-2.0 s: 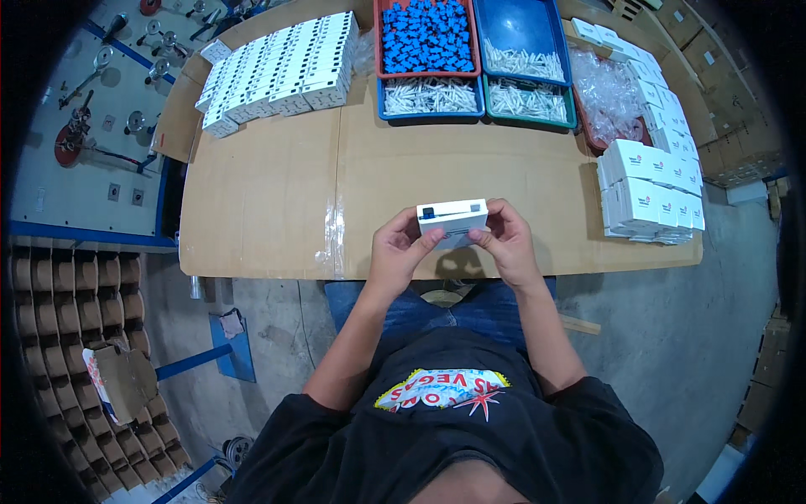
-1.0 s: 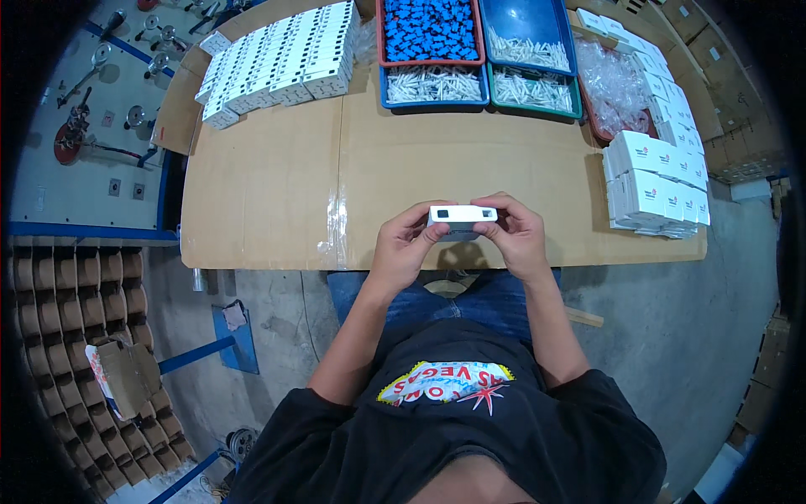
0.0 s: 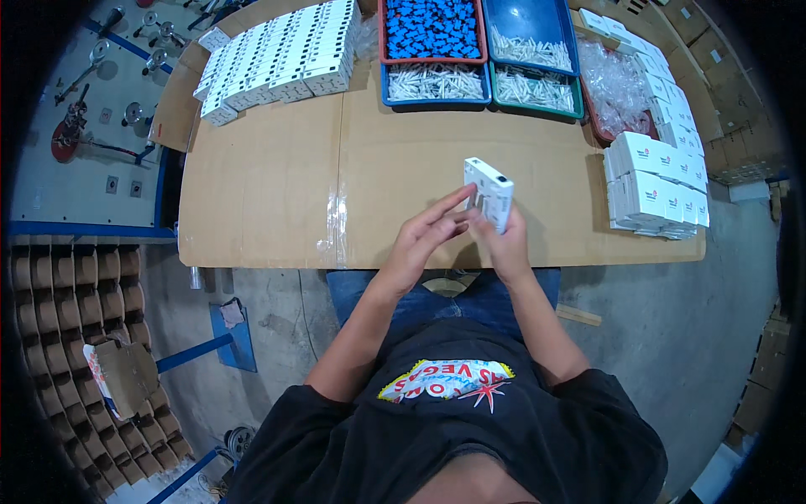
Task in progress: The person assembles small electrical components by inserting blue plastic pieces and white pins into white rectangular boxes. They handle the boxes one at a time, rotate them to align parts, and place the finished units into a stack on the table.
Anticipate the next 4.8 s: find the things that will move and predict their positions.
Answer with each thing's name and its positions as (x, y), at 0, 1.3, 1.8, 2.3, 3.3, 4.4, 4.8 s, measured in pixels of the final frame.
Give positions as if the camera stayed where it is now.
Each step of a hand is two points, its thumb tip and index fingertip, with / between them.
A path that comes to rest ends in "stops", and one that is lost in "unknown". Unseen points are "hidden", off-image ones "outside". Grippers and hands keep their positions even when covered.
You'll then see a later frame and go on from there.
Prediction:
white rectangular plastic box: (489, 194) (492, 184) (452, 171) (373, 114) (242, 42) (225, 39) (219, 44)
left hand: (444, 214)/(461, 190) (355, 189)/(356, 191) (363, 194)/(349, 180) (367, 196)/(352, 180) (372, 196)/(355, 182) (387, 197)/(366, 185) (387, 196)/(364, 182)
right hand: (475, 210)/(484, 175) (500, 188)/(498, 176) (464, 178)/(469, 164) (390, 124)/(397, 112) (264, 40)/(270, 24) (233, 22)/(230, 16) (224, 26)/(222, 21)

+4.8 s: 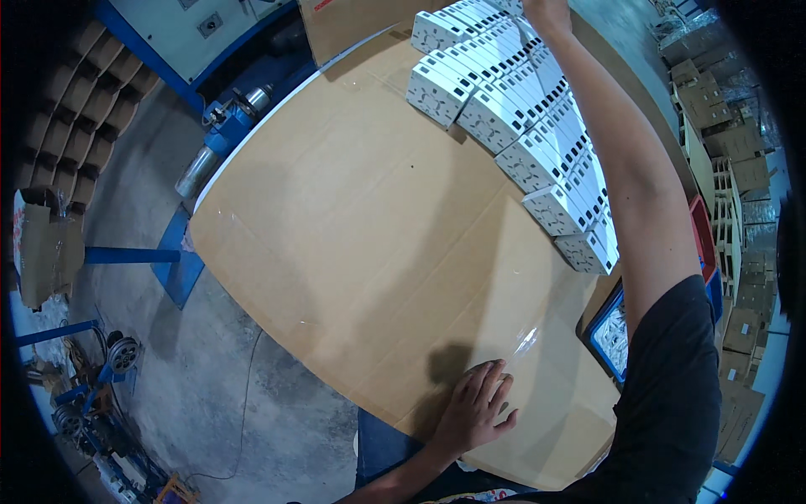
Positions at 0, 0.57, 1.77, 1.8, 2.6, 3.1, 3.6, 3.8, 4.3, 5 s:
white rectangular plastic box: (510, 4) hidden hidden hidden outside stops
left hand: (515, 410)/(508, 377) (516, 409)/(509, 379) (500, 404)/(495, 377) (500, 404)/(495, 377) (499, 406)/(492, 374) (501, 387)/(499, 361) (502, 377)/(501, 348) (498, 377)/(499, 351) (490, 376)/(496, 355) (531, 445)/(546, 431)
right hand: outside outside (568, 211)/(561, 196) (568, 231)/(560, 214) (624, 406)/(624, 388) (518, 495)/(518, 484) (545, 502)/(546, 493) (558, 483)/(558, 476) (553, 442)/(563, 435) (559, 442)/(566, 435)

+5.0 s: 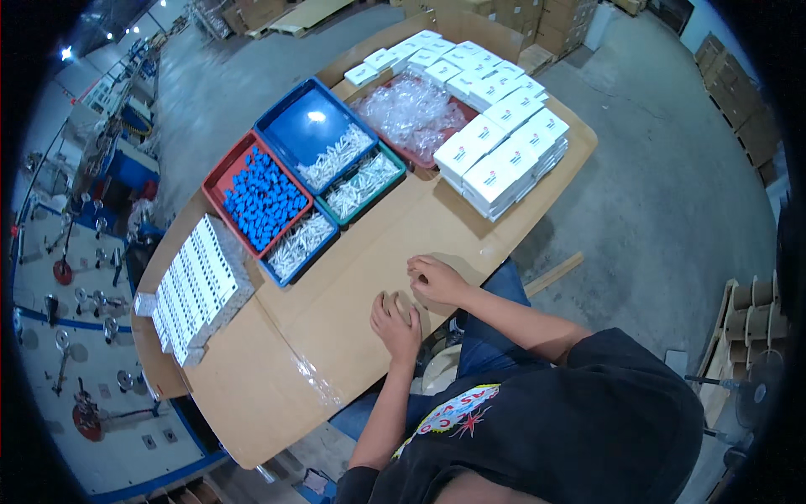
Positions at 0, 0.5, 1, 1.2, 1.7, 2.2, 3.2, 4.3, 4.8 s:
white rectangular plastic box: hidden (497, 91) (483, 86) (478, 75) (458, 182) (433, 192) (428, 199) (392, 304) (391, 306)
left hand: (408, 309)/(391, 296) (413, 308)/(395, 297) (414, 311)/(396, 299) (415, 308)/(395, 295) (309, 475)/(423, 454) outside outside (406, 301)/(376, 266) (374, 294)/(396, 282)
right hand: (414, 277)/(412, 266) (470, 94)/(472, 83) (474, 94)/(483, 75) (466, 86)/(474, 62) (453, 198)/(456, 155) (430, 210)/(432, 161) (425, 212)/(429, 169) (410, 333)/(382, 280) (401, 332)/(375, 286)

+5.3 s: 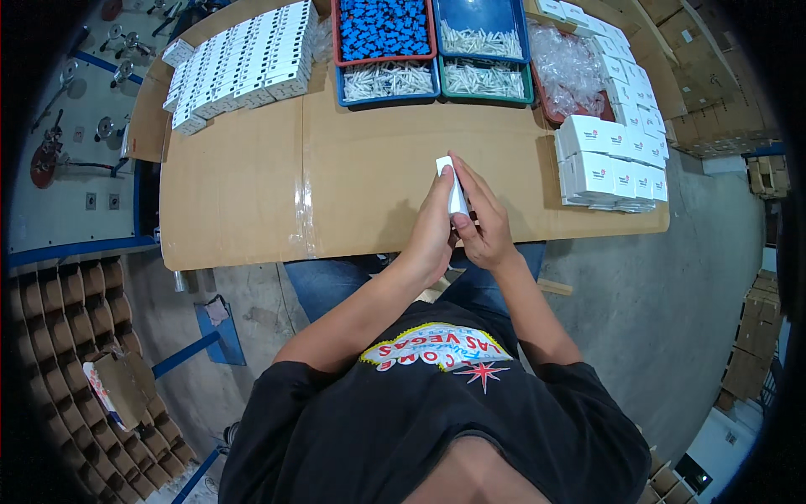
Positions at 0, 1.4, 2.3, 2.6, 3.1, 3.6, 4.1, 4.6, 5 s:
white rectangular plastic box: (452, 189) (439, 192) (423, 188) (424, 189) (425, 188) (442, 192) (434, 198) stops
left hand: (443, 169)/(466, 177) (433, 178)/(431, 165) (440, 204)/(413, 162) (442, 208)/(414, 163) (442, 207)/(412, 163) (437, 200)/(421, 158) (421, 180)/(448, 188) (421, 182)/(446, 186) (422, 184)/(442, 183)
right hand: (452, 215)/(458, 163) (456, 205)/(451, 166) (442, 212)/(435, 173) (446, 212)/(437, 175) (449, 209)/(435, 177) (449, 200)/(451, 163) (429, 221)/(436, 172) (442, 215)/(437, 173) (434, 215)/(434, 173)

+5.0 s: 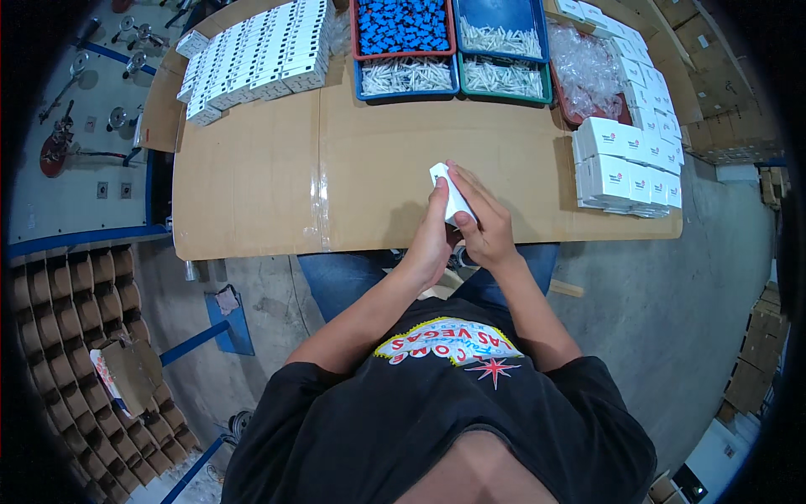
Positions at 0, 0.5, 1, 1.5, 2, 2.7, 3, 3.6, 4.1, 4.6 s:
left hand: (442, 181)/(460, 181) (467, 233)/(437, 148) (422, 172)/(438, 158) (432, 179)/(448, 176) (451, 194)/(425, 158) (452, 215)/(427, 156) (455, 217)/(431, 159) (453, 206)/(442, 166) (431, 183)/(435, 169) (424, 178)/(451, 184)
right hand: (453, 213)/(454, 171) (471, 220)/(466, 166) (448, 237)/(453, 180) (444, 224)/(455, 177) (448, 215)/(448, 180) (453, 228)/(444, 179) (458, 228)/(447, 181) (459, 222)/(459, 168) (441, 236)/(451, 177) (447, 221)/(446, 178)

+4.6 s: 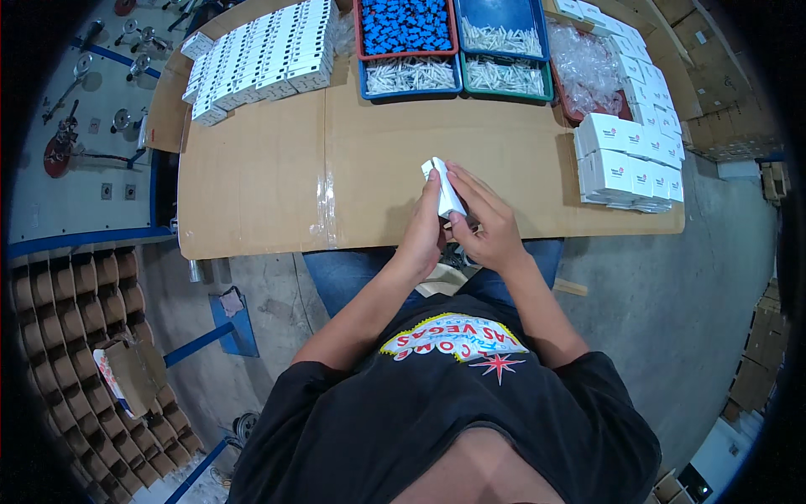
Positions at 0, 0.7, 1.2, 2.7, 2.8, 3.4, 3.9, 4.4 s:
white rectangular plastic box: (445, 189) (442, 191) (443, 186) (460, 183) (460, 185) (463, 185) (456, 173) (449, 181)
left hand: (430, 172)/(456, 179) (429, 176)/(458, 182) (437, 176)/(445, 167) (450, 174)/(473, 182) (453, 175)/(472, 183) (454, 177)/(475, 187) (460, 177)/(475, 176) (439, 163)/(452, 163)
right hand: (454, 215)/(452, 172) (457, 207)/(450, 176) (464, 201)/(452, 170) (458, 210)/(463, 157) (462, 210)/(465, 158) (479, 211)/(467, 162) (482, 171)/(453, 157) (451, 216)/(456, 154)

